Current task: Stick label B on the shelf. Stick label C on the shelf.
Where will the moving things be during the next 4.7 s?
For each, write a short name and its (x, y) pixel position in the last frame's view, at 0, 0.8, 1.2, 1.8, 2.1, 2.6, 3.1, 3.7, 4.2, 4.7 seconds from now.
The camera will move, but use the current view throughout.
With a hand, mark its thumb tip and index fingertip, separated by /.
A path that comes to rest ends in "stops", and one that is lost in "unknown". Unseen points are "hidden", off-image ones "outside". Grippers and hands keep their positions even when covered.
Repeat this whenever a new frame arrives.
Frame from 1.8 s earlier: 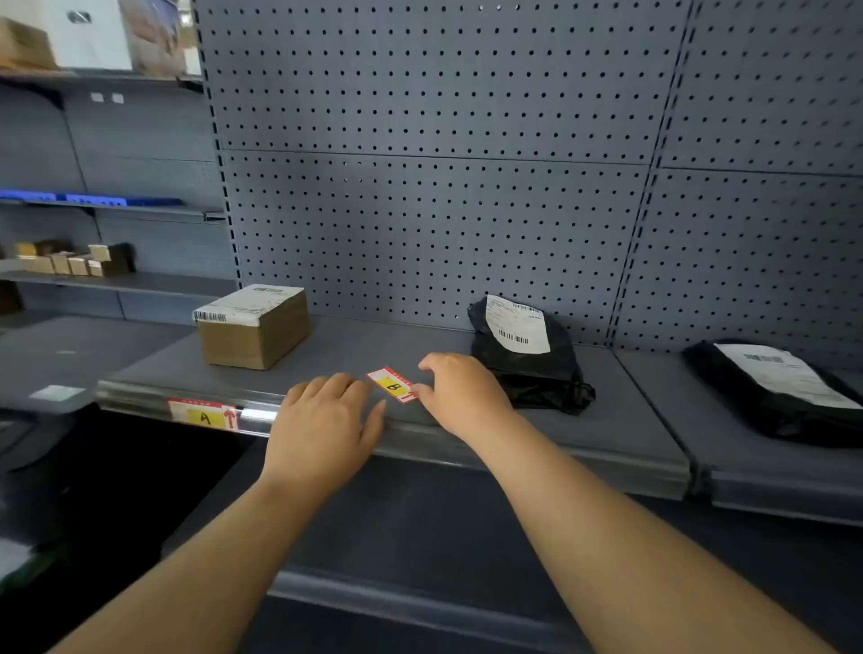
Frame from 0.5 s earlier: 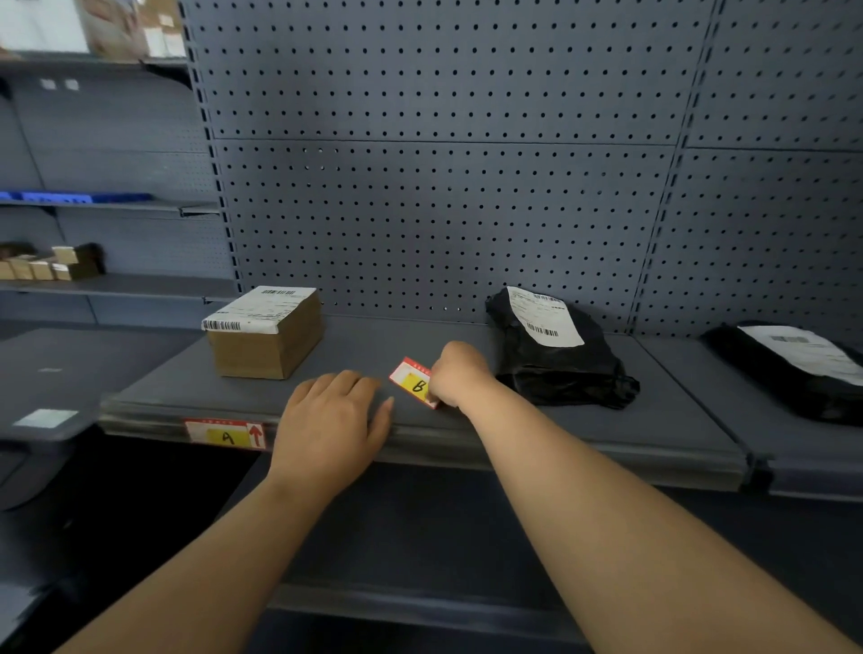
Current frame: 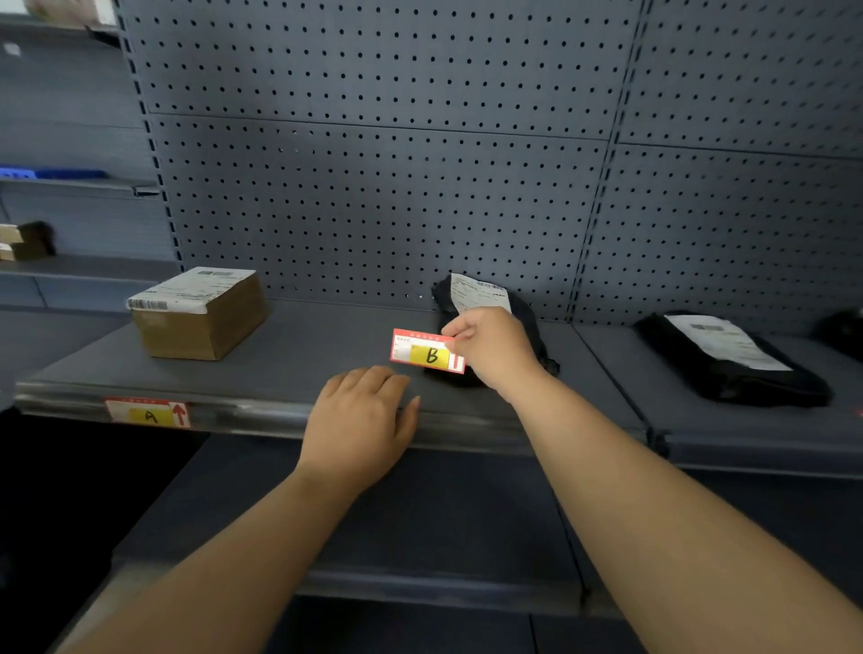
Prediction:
red and yellow label B: (427, 351) (531, 385) (522, 385) (496, 415) (494, 421) stops
left hand: (413, 400)/(400, 397) (470, 445)/(460, 432) (471, 441)/(458, 436) (463, 454)/(459, 437) (462, 455)/(459, 432) (458, 464)/(456, 434) (473, 450)/(463, 436) (622, 424)/(589, 410) (799, 455)/(753, 436) (827, 440)/(781, 423)
right hand: (453, 340)/(442, 333) (559, 374)/(547, 369) (548, 377)/(537, 370) (523, 403)/(517, 403) (523, 406)/(516, 406) (522, 408)/(519, 408) (540, 391)/(537, 391) (705, 411)/(698, 399) outside outside

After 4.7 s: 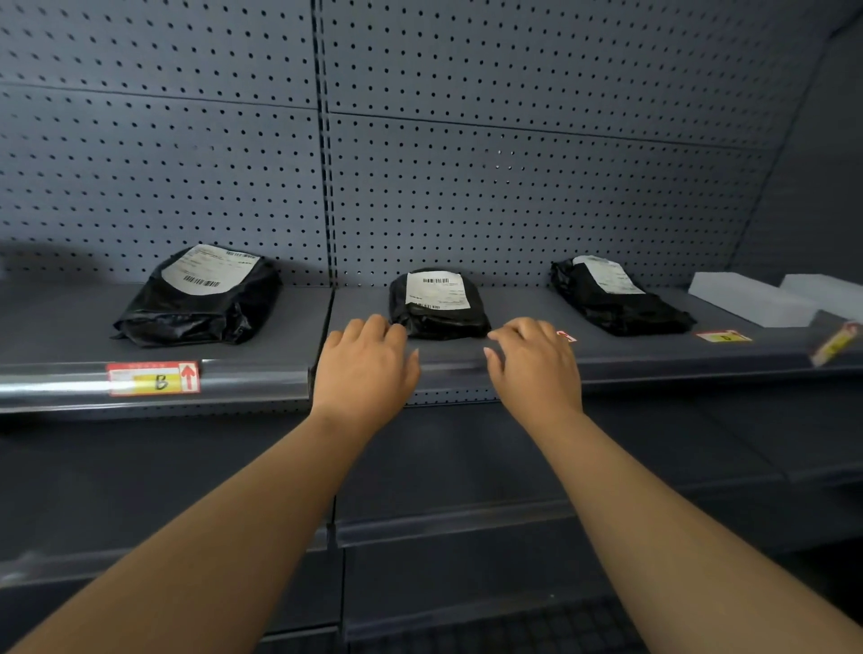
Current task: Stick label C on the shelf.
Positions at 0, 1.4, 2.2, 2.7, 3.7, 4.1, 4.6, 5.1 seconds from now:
red and yellow label C: (566, 336) (566, 336) (545, 341) (532, 313) (462, 340) (453, 358) stops
left hand: (411, 353)/(391, 344) (495, 345)/(470, 348) (481, 349)/(464, 344) (449, 375)/(436, 378) (429, 368)/(416, 360) (425, 383)/(410, 373) (416, 401)/(407, 385) (414, 405)/(405, 387)
right hand: (490, 350)/(495, 339) (566, 339)/(559, 324) (570, 345)/(554, 330) (541, 299)/(528, 302) (474, 329)/(464, 331) (467, 348)/(459, 347) (464, 354)/(462, 352) (463, 355)/(458, 351)

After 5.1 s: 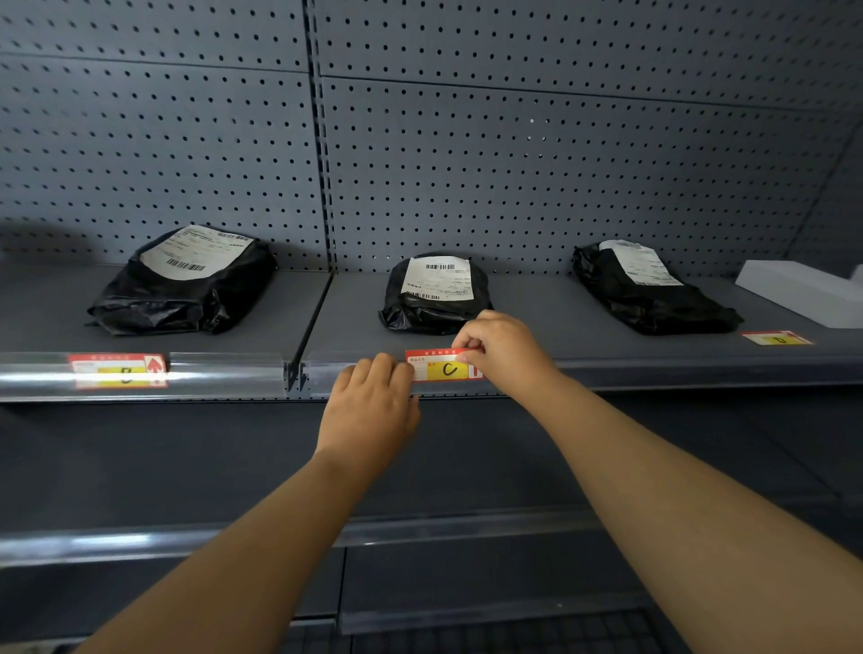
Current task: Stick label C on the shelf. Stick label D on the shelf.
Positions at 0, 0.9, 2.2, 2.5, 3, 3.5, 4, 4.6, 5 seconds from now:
red and yellow label C: (444, 365) (462, 363) stops
red and yellow label D: (777, 337) (777, 337) (777, 337) (772, 338) (778, 337) (808, 308) (768, 329) (733, 351) (725, 356)
left hand: (402, 409)/(392, 389) (452, 368)/(433, 365) (733, 356)/(715, 346) (732, 354)/(713, 346) (718, 355)/(700, 348) (701, 374)/(691, 369) (682, 395)/(678, 380) (707, 377)/(679, 365) (695, 387)/(674, 374)
right hand: (459, 354)/(454, 350) (511, 331)/(507, 325) (800, 340)/(780, 317) (794, 343)/(773, 322) (800, 344)/(780, 328) (815, 302)/(811, 300) (780, 318)/(770, 317) (748, 342)/(738, 341) (740, 344)/(735, 342)

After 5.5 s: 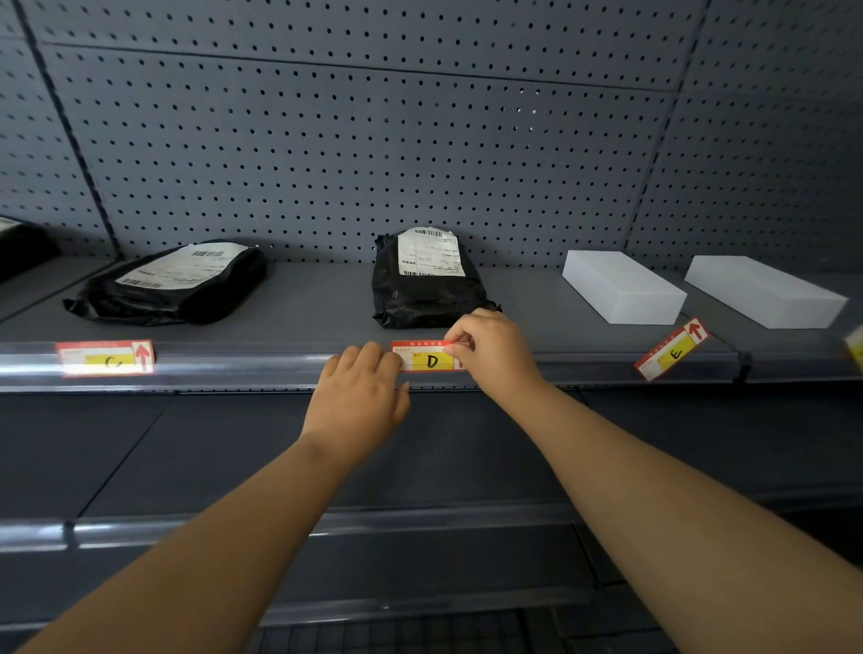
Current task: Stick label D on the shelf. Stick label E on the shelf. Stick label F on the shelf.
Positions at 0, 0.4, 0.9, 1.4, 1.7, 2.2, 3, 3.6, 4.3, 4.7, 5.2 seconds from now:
red and yellow label E: (672, 349) (672, 349) (672, 349) (672, 349) (672, 349) (720, 358) (719, 359) (700, 362) (678, 359) (691, 359) (674, 360)
left hand: (396, 393)/(384, 375) (396, 397)/(385, 377) (396, 398)/(386, 377) (459, 394)/(449, 372) (535, 382)/(523, 365) (613, 380)/(602, 366) (635, 385)/(628, 369) (637, 390)/(641, 351) (629, 388)/(636, 349) (674, 369)/(650, 349) (739, 372)/(738, 341)
right hand: (448, 341)/(447, 338) (448, 340)/(448, 336) (452, 335)/(449, 318) (546, 319)/(545, 306) (630, 318)/(626, 308) (671, 332)/(658, 329) (688, 343)/(681, 345) (689, 350)/(685, 348) (681, 346)/(683, 348) (713, 334)/(717, 332) outside

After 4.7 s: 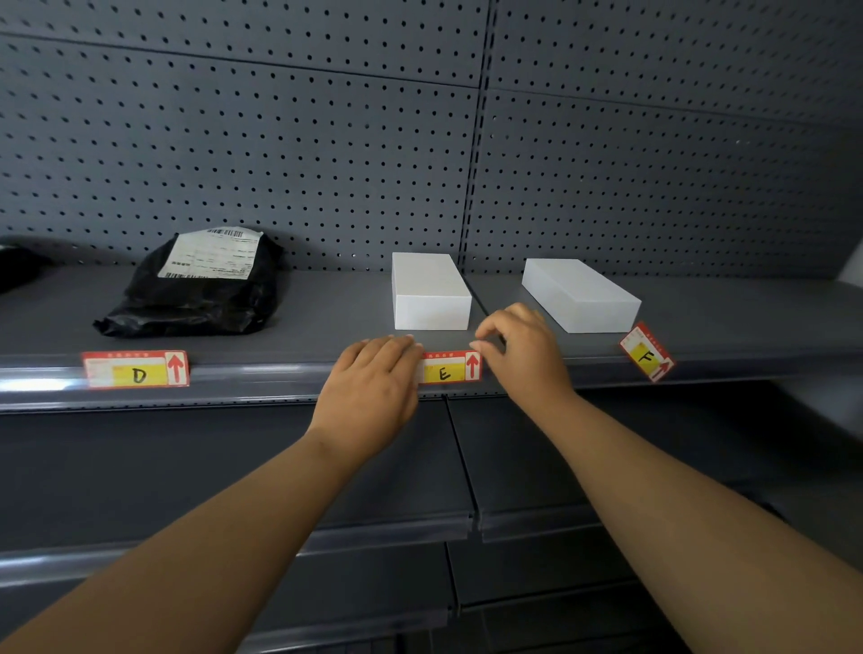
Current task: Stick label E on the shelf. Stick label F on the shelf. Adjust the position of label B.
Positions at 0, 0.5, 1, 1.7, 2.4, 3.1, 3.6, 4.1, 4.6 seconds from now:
red and yellow label F: (646, 352) (643, 350) (635, 354) (633, 364) stops
left hand: (413, 379)/(410, 357) (502, 380)/(503, 347) (585, 352)/(587, 313) (614, 363)/(623, 327) (605, 368)/(616, 329) (601, 373)/(614, 332) (592, 360)/(591, 320) (407, 317)/(388, 308) (84, 317)/(84, 321)
right hand: (475, 340)/(482, 337) (658, 331)/(660, 316) (654, 344)/(630, 328) (675, 353)/(673, 351) (670, 349)/(668, 347) (672, 351)/(669, 344) (656, 330)/(659, 323) (485, 310)/(493, 302) (204, 324)/(228, 319)

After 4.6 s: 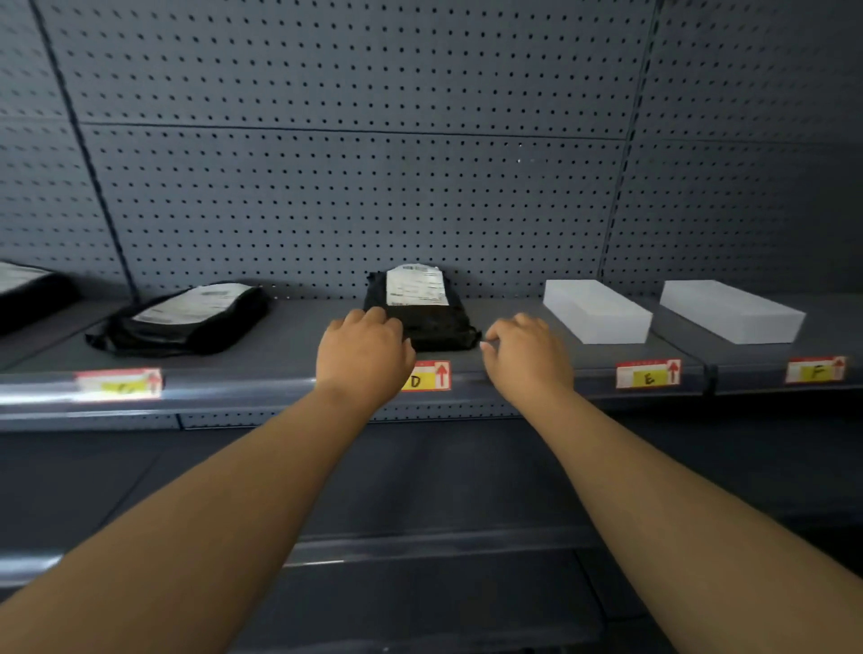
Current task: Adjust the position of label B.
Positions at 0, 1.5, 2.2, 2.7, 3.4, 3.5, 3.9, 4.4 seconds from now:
left hand: (407, 333)/(390, 337) outside outside outside outside outside outside outside
right hand: (485, 337)/(491, 334) (73, 389)/(101, 379) outside/(16, 381) outside outside outside outside outside

